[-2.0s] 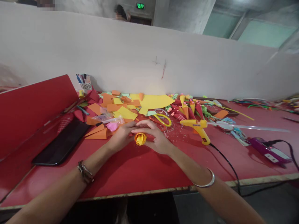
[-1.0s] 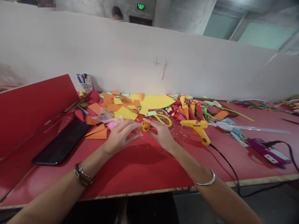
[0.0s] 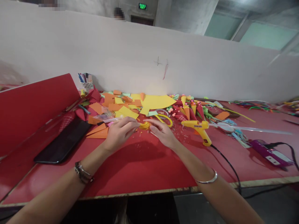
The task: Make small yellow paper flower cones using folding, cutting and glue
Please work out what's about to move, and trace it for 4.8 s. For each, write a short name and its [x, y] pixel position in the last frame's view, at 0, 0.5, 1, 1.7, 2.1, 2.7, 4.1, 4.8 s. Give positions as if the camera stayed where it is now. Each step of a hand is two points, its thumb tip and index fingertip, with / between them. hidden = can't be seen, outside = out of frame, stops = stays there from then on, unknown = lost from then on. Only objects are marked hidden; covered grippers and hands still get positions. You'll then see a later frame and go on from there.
left hand: [136, 127]/[140, 126] [136, 127]/[138, 126] [139, 128]/[141, 124] [141, 130]/[141, 128] [140, 131]/[139, 129] [143, 135]/[142, 121] [141, 134]/[139, 133] [141, 132]/[136, 133]
right hand: [150, 126]/[144, 121] [149, 126]/[145, 121] [147, 128]/[144, 119] [146, 130]/[143, 122] [146, 131]/[142, 125] [145, 133]/[141, 125] [149, 128]/[147, 128] [148, 129]/[148, 119]

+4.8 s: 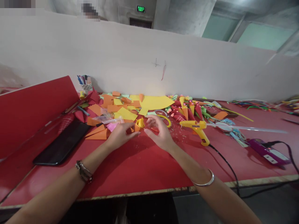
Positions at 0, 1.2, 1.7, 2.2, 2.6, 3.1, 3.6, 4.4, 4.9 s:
orange paper cone with yellow petals: [140, 124] [142, 127] [142, 135] [142, 137] stops
clear plastic bag of pink clay: [113, 126] [113, 126] [116, 126] [119, 124] [130, 125] [134, 128] [138, 133] [140, 139] [127, 124]
left hand: [140, 132]/[134, 134] [142, 137]/[140, 136] [119, 131]/[117, 121] [120, 124]/[120, 121] [132, 129]/[131, 123] [137, 131]/[135, 123] [141, 138]/[142, 127] [142, 141]/[147, 127] [128, 126]/[127, 113]
right hand: [146, 129]/[146, 120] [141, 132]/[141, 127] [148, 135]/[139, 132] [149, 130]/[140, 128] [143, 133]/[136, 126] [144, 131]/[137, 128] [139, 139]/[136, 138] [139, 141]/[135, 141] [158, 116]/[156, 118]

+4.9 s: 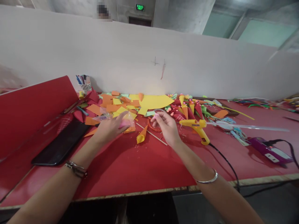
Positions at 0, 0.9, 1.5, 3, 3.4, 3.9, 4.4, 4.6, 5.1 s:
orange paper cone with yellow petals: [142, 136] [142, 136] [142, 136] [137, 132] [135, 133] [132, 131] stops
clear plastic bag of pink clay: [126, 123] [117, 124] stops
small pink clay ball: [154, 118] [147, 124] [149, 123] [149, 122] [153, 118] [150, 122] [151, 123] [152, 120] [150, 122]
left hand: [128, 125]/[126, 112] [136, 132]/[141, 121] [136, 134]/[142, 124] [141, 136]/[142, 130] [142, 138]/[142, 129] [138, 133]/[138, 118] [138, 133]/[137, 117] stops
right hand: [157, 115]/[155, 117] [148, 122]/[146, 123] [148, 123]/[151, 126] [151, 121]/[148, 121] [154, 117]/[151, 120] [150, 122]/[146, 121] [149, 123]/[151, 123] [153, 119]/[150, 123] [151, 121]/[148, 127]

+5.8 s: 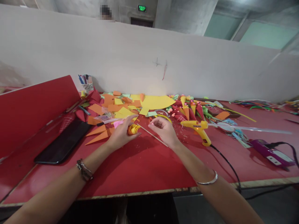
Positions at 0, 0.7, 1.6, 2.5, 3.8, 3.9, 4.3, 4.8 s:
orange paper cone with yellow petals: [133, 129] [134, 130] [135, 131] [136, 132] [135, 130] [135, 130] [139, 129] [143, 131]
small pink clay ball: [152, 123] [155, 119] [152, 121] [143, 129] [142, 128] [142, 128] [146, 126] [149, 131]
left hand: [140, 133]/[138, 117] [140, 133]/[138, 118] [140, 134]/[140, 119] [141, 135]/[140, 120] [139, 133]/[139, 118] [139, 132]/[139, 118] [140, 136]/[141, 116] [132, 129]/[130, 109]
right hand: [149, 124]/[151, 125] [156, 118]/[150, 122] [152, 121]/[150, 119] [145, 130]/[143, 129] [144, 129]/[143, 128] [143, 129]/[142, 129] [140, 134]/[140, 125] [146, 133]/[140, 130]

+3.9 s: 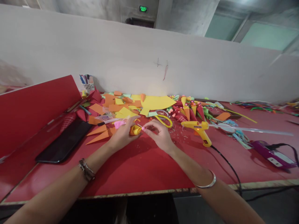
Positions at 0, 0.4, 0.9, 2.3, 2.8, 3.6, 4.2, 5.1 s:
orange paper cone with yellow petals: [135, 130] [140, 129] [144, 131] [145, 142] stops
clear plastic bag of pink clay: [120, 124] [120, 124] [125, 124] [140, 132] [140, 131] [141, 133] [140, 131] [138, 133]
small pink clay ball: [143, 128] [147, 127] [150, 131] [147, 148] stops
left hand: [140, 132]/[140, 118] [140, 136]/[142, 116] [132, 129]/[131, 109] [140, 133]/[143, 122] [142, 134]/[143, 119] [141, 134]/[143, 122] [139, 132]/[142, 118] [141, 136]/[142, 118]
right hand: [144, 129]/[143, 129] [141, 134]/[141, 126] [146, 133]/[141, 130] [142, 135]/[136, 135] [147, 130]/[140, 132] [142, 134]/[140, 135] [143, 135]/[139, 136] [142, 138]/[140, 135]

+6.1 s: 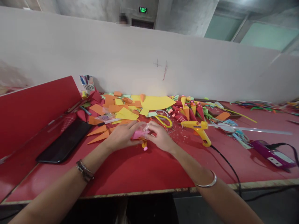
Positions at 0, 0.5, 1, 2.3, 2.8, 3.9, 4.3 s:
orange paper cone with yellow petals: [144, 142] [144, 142] [144, 142] [145, 145] [137, 128] stops
clear plastic bag of pink clay: [141, 134] [133, 126] hidden [122, 126] stops
small pink clay ball: [145, 149] [145, 149] [145, 149] [152, 146] [142, 123] stops
small pink clay ball: hidden [153, 121] [151, 124] [155, 120] [153, 120] [143, 129] [143, 130]
left hand: [142, 141]/[144, 125] [132, 129]/[131, 123] [133, 134]/[138, 118] [147, 149]/[149, 141] [142, 131]/[141, 129] [144, 135]/[144, 128] [144, 135]/[143, 129]
right hand: [143, 134]/[142, 134] [153, 120]/[152, 121] [151, 123]/[154, 127] [155, 119]/[153, 120] [152, 122]/[154, 121] [145, 130]/[143, 129] [144, 132]/[143, 132]

